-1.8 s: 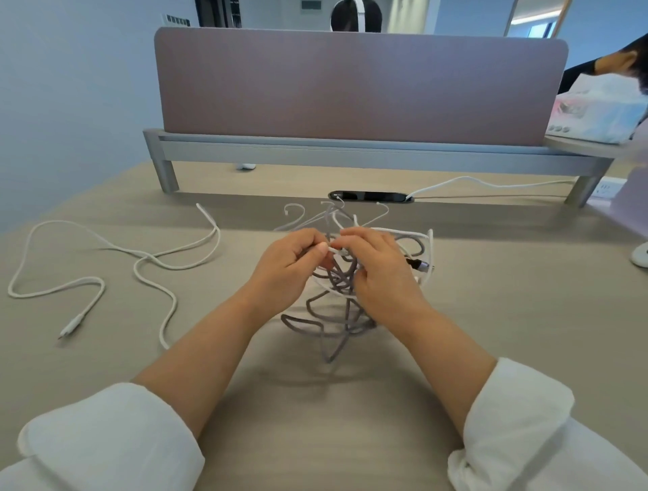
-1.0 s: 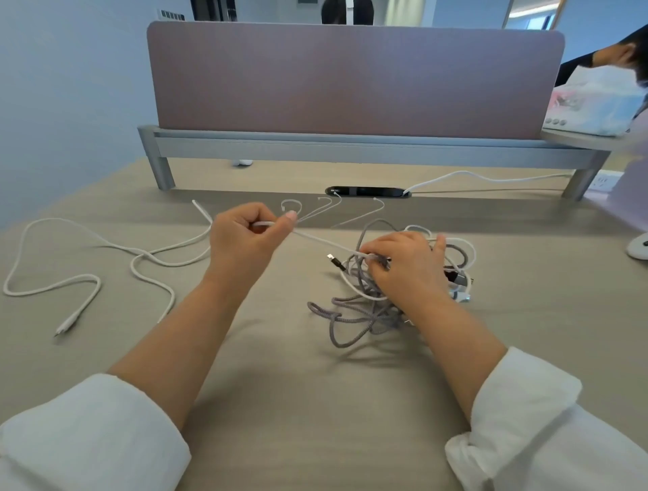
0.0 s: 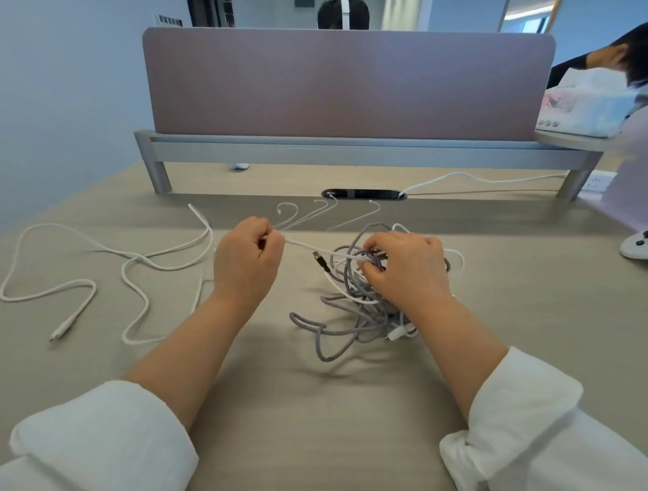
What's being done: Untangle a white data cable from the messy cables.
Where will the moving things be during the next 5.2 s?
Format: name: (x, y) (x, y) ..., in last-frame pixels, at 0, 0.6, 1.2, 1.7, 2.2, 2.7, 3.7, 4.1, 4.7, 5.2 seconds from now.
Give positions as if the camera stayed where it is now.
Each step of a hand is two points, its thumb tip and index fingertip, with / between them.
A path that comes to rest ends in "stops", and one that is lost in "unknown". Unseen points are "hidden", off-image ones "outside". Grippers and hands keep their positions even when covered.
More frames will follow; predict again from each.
tangled bunch of grey and white cables: (367, 296) (359, 302) (341, 285) (332, 284) (330, 280) (332, 283) (327, 277) (328, 275) (324, 279) (324, 299)
left hand: (273, 231)/(271, 248) (339, 259)/(329, 265) (311, 264)/(307, 262) (300, 257)/(309, 254) (295, 270)/(305, 274) (307, 253)/(316, 263) (310, 252)/(307, 254) (300, 224)/(297, 262) (292, 243)/(300, 252) (314, 260)/(317, 260)
right hand: (361, 253)/(364, 241) (349, 262)/(350, 240) (390, 227)/(385, 234) (361, 275)/(378, 267) (386, 258)/(364, 244) (354, 261)/(355, 258) (349, 250)/(340, 252) (383, 224)/(392, 248) (371, 255)/(383, 265) (328, 275)/(323, 261)

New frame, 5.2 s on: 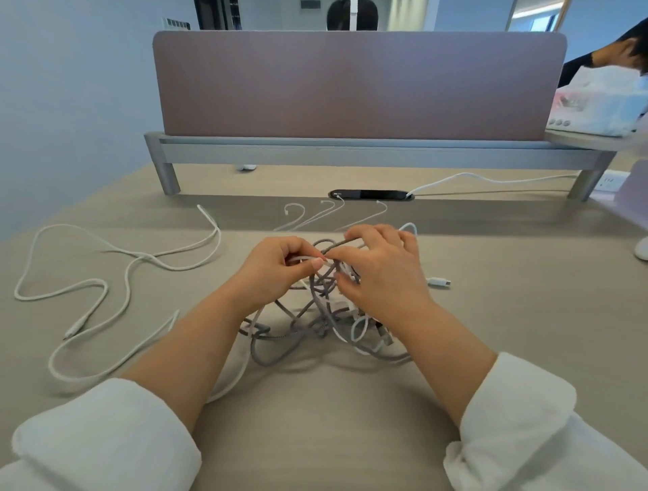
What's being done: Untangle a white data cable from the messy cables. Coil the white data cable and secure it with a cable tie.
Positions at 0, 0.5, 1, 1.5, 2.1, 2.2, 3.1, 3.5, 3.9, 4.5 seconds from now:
white data cable: (136, 260) (135, 260) (135, 261) (134, 259) (136, 261) (136, 261) (135, 263) (135, 262) (327, 240) (344, 229)
tangled bunch of grey and white cables: (332, 301) (357, 300) (362, 293) (352, 303) (353, 280) (355, 280) (354, 284) (393, 279) (431, 274) (431, 274)
left hand: (322, 261)/(325, 261) (300, 247)/(304, 237) (296, 218)/(293, 229) (343, 262)/(333, 265) (324, 240)/(318, 257) (338, 248)/(323, 264) (333, 280)/(312, 295) (320, 245)/(311, 269) (315, 228)/(305, 247) (329, 249)/(331, 241)
right hand: (336, 276)/(331, 262) (350, 259)/(358, 256) (369, 256)/(365, 245) (349, 271)/(351, 268) (368, 247)/(372, 251) (365, 252)/(360, 236) (354, 259)/(351, 238) (407, 267)/(405, 226) (347, 246)/(339, 259) (333, 268)/(327, 282)

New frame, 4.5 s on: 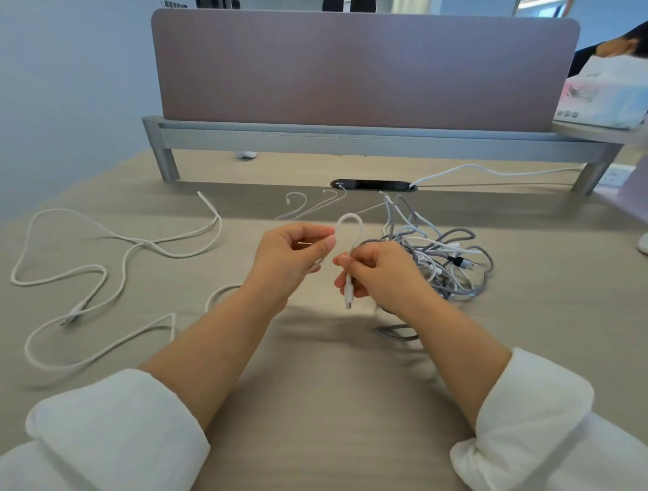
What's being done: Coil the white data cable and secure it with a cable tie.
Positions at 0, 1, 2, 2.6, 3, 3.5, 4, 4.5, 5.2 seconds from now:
white data cable: (349, 217) (364, 234) (353, 301) (339, 259) (349, 224) (377, 231) (393, 229) (385, 233) (353, 258)
left hand: (334, 237)/(336, 229) (360, 270)/(360, 285) (321, 273)/(324, 273) (328, 234)/(332, 216) (320, 227)/(317, 227) (350, 254)/(354, 246) (371, 293)/(366, 290) (332, 289)/(328, 285) (325, 233)/(322, 230)
right hand: (338, 256)/(332, 270) (364, 228)/(351, 235) (364, 244)/(365, 257) (339, 247)/(337, 264) (351, 235)/(358, 256) (351, 233)/(357, 237) (386, 209)/(378, 239) (367, 224)/(378, 252) (333, 243)/(353, 273)

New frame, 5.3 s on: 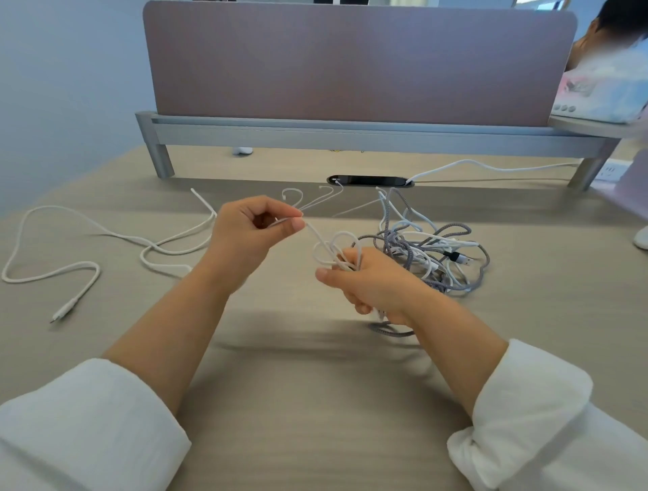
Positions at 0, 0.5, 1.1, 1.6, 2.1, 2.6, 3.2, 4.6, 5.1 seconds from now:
white data cable: (342, 258) (370, 229) (388, 223) (360, 248) (357, 250) (374, 236) (382, 235) (359, 254) (378, 235)
left hand: (312, 218)/(307, 209) (340, 255)/(342, 242) (354, 272)/(347, 276) (328, 281)/(323, 275) (342, 266)/(324, 252) (309, 225)/(308, 220) (349, 257)/(349, 248) (315, 231)/(309, 222) (325, 244)/(327, 239)
right hand: (315, 267)/(339, 279) (352, 222)/(344, 245) (374, 211)/(366, 240) (338, 234)/(350, 257) (333, 239)/(340, 267) (348, 232)/(367, 260) (352, 225)/(353, 242) (319, 254)/(344, 280) (343, 226)/(345, 252)

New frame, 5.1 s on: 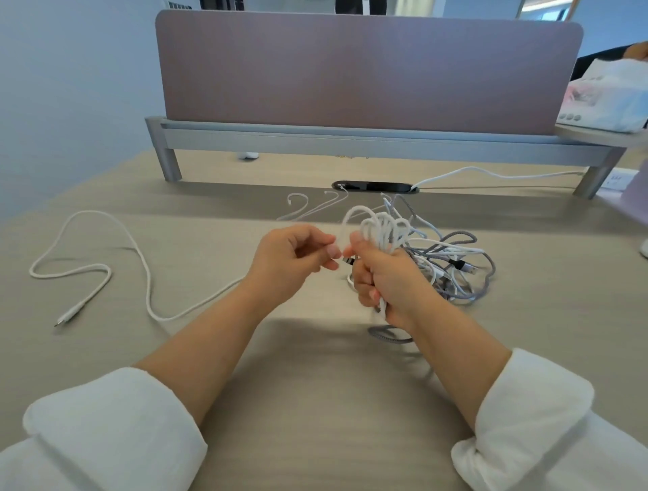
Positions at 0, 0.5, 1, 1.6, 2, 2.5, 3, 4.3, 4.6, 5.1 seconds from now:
white data cable: (384, 241) (387, 242) (394, 236) (364, 258) (373, 248) (389, 246) (409, 240) (384, 245) (387, 247) (396, 242)
left hand: (331, 250)/(333, 245) (361, 263)/(353, 270) (325, 290)/(323, 292) (330, 252)/(323, 250) (314, 222)/(313, 224) (345, 259)/(354, 251) (351, 285)/(345, 286) (311, 232)/(308, 228) (324, 239)/(325, 237) (358, 280)/(350, 279)
right hand: (349, 232)/(351, 258) (356, 228)/(360, 254) (363, 218)/(375, 253) (335, 243)/(341, 280) (334, 245)/(359, 271) (351, 236)/(358, 252) (388, 210)/(384, 243) (345, 242)/(367, 260) (353, 233)/(349, 255) (372, 218)/(367, 249)

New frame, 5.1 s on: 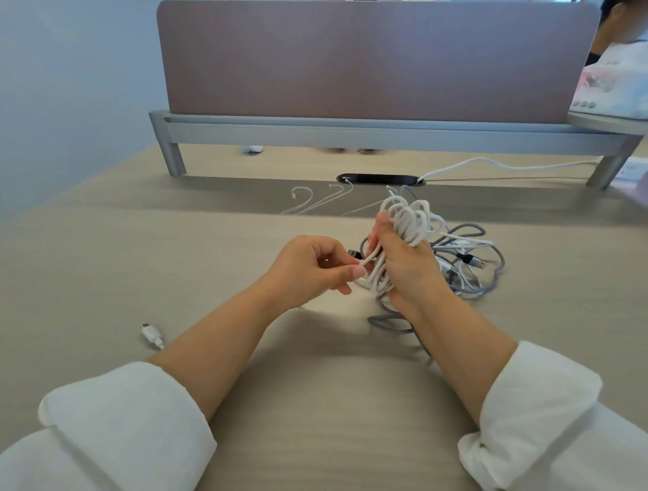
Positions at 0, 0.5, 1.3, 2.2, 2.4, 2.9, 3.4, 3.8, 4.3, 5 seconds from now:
white data cable: (402, 235) (392, 239) (381, 246) (417, 231) (419, 230) (403, 233) (403, 234) (382, 245) (365, 244) (362, 270)
left hand: (363, 274)/(355, 273) (329, 269)/(320, 268) (326, 219)/(324, 218) (351, 268)/(350, 259) (334, 250)/(336, 248) (364, 251)/(352, 239) (382, 247)/(367, 266) (393, 277)/(392, 285) (355, 271)/(358, 283) (369, 293)/(379, 287)
right hand: (377, 210)/(372, 242) (351, 235)/(374, 258) (340, 242)/(361, 263) (392, 200)/(384, 230) (391, 202)/(386, 229) (370, 220)/(365, 229) (370, 215)/(375, 238) (343, 228)/(333, 251) (340, 236)/(354, 236) (358, 228)/(373, 246)

